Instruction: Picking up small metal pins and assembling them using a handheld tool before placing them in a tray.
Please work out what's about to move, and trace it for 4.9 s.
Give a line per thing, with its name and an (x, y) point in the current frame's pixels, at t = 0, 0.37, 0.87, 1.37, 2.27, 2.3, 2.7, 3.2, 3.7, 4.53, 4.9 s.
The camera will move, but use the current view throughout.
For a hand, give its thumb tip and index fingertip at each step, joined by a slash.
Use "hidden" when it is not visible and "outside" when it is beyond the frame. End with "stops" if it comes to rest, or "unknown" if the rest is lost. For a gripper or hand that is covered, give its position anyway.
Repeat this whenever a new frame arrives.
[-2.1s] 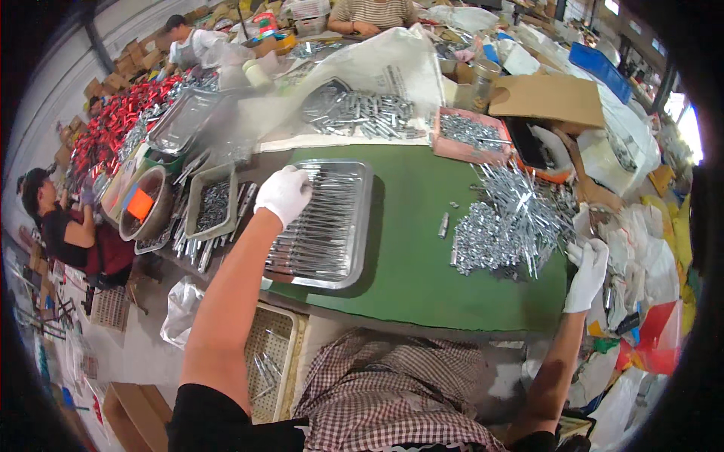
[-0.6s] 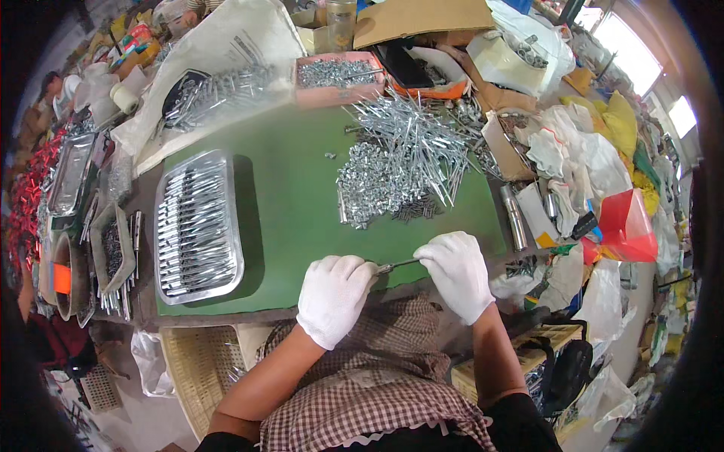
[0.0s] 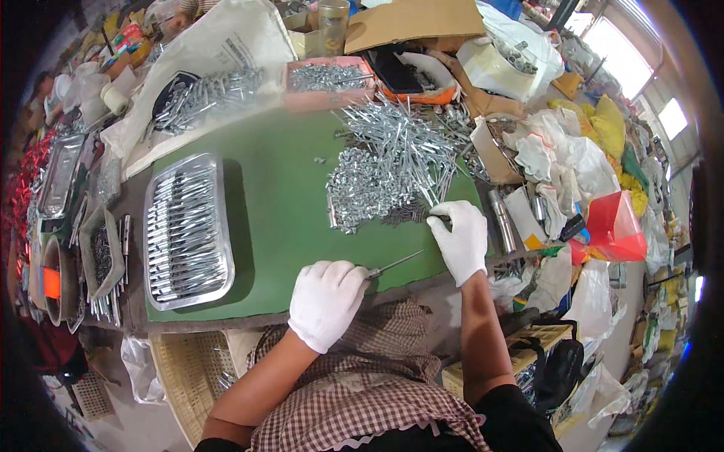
thin metal pin: (396, 263) (387, 267) (392, 265) (396, 264) (401, 267) (401, 267) (285, 224) (188, 183) hidden hidden hidden
thin metal pin: hidden hidden hidden hidden hidden hidden hidden (478, 183) (407, 267) (387, 270) (386, 268)
left hand: (360, 283)/(363, 276) (362, 285)/(363, 275) (362, 287)/(362, 278) (363, 283)/(363, 276) (375, 281)/(373, 272) (376, 281)/(374, 271) (239, 225)/(233, 216) (175, 191)/(172, 189) (320, 226)/(329, 218) (358, 282)/(360, 274) (357, 282)/(363, 270)
right hand: (435, 219)/(436, 216) (410, 251)/(409, 239) (379, 279)/(378, 273) (491, 234)/(503, 203) (489, 221)/(500, 206) (486, 215)/(495, 200) (457, 207)/(464, 205) (492, 203)/(490, 200) (436, 268)/(429, 261) (412, 268)/(408, 265) (405, 265)/(403, 263)

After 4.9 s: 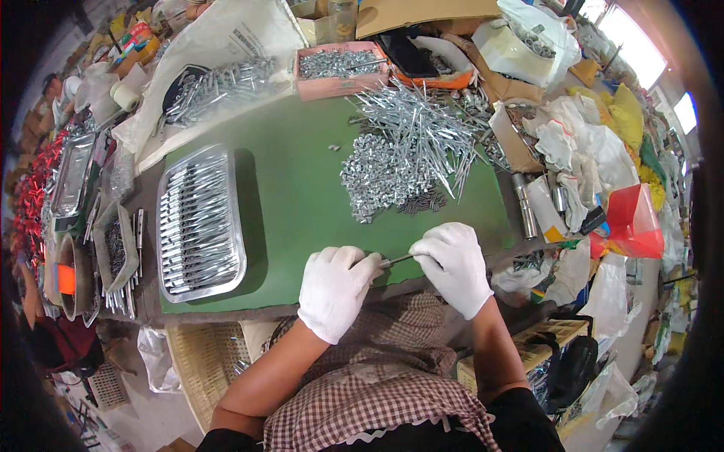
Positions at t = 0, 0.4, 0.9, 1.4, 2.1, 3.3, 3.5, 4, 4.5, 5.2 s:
cylindrical steel hand tool: (525, 205) (525, 205) (525, 205) (525, 205) (410, 270) hidden hidden (525, 207) stops
thin metal pin: (402, 259) (413, 253) (403, 258) (412, 252) (423, 244) (184, 177) (201, 171) hidden hidden hidden
thin metal pin: hidden hidden hidden hidden hidden (491, 154) (499, 163) (442, 218) (440, 240) (429, 236)
left hand: (372, 272)/(378, 260) (383, 272)/(387, 256) (380, 273)/(387, 254) (380, 271)/(387, 254) (378, 269)/(384, 252) (174, 186)/(174, 180) (181, 184)/(182, 181) (249, 90)/(246, 81) (236, 79)/(216, 74) (201, 82)/(194, 76)
right hand: (421, 256)/(419, 254) (429, 208)/(430, 203) (413, 255)/(409, 246) (402, 267)/(401, 257) (422, 297)/(417, 260) (498, 160)/(502, 160) (512, 174)/(516, 170) (469, 233)/(465, 228) (454, 256)/(462, 248) (445, 253)/(450, 243)

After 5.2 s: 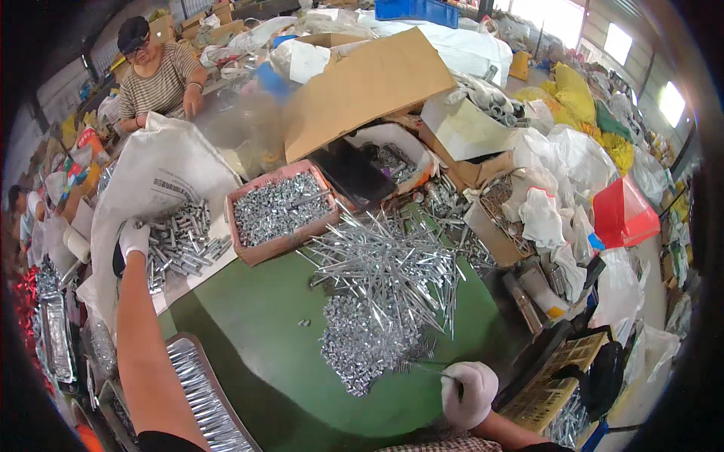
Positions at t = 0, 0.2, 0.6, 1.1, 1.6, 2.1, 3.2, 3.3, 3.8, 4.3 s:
thin metal pin: (428, 368) (426, 366) (424, 357) (417, 354) (421, 351) (425, 344) (415, 394) (415, 397) (400, 405) (414, 397)
handful of metal sleeves: hidden (135, 238) (187, 298) (305, 392) (295, 414) stops
short metal sleeve: hidden hidden hidden hidden hidden hidden (381, 413) (381, 415) (383, 414) (396, 409)
left hand: (145, 227)/(137, 218) (143, 228)/(134, 220) (204, 273)/(203, 254) (304, 359)/(298, 344) (289, 384)/(249, 354) (257, 337)/(231, 306) (377, 420)/(379, 412) (377, 420)/(376, 412) (375, 422)/(375, 421) (388, 418)/(386, 415)
right hand: (448, 376)/(451, 373) (444, 373)/(448, 371) (441, 365)/(447, 360) (442, 355)/(446, 351) (443, 352)/(446, 347) (446, 345)/(449, 341) (434, 390)/(431, 389) (432, 392)/(429, 391) (416, 395)/(413, 396) (418, 359)/(415, 357)

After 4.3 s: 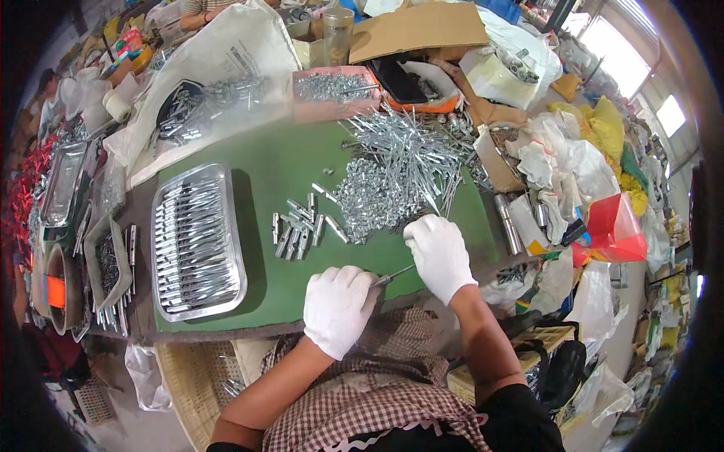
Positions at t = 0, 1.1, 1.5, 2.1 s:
cylindrical steel hand tool: (508, 224) (496, 221) (491, 220) (457, 252)
right hand: (412, 240)/(410, 238) (482, 231)/(490, 206) (486, 234)/(501, 200) (453, 273)/(470, 239)

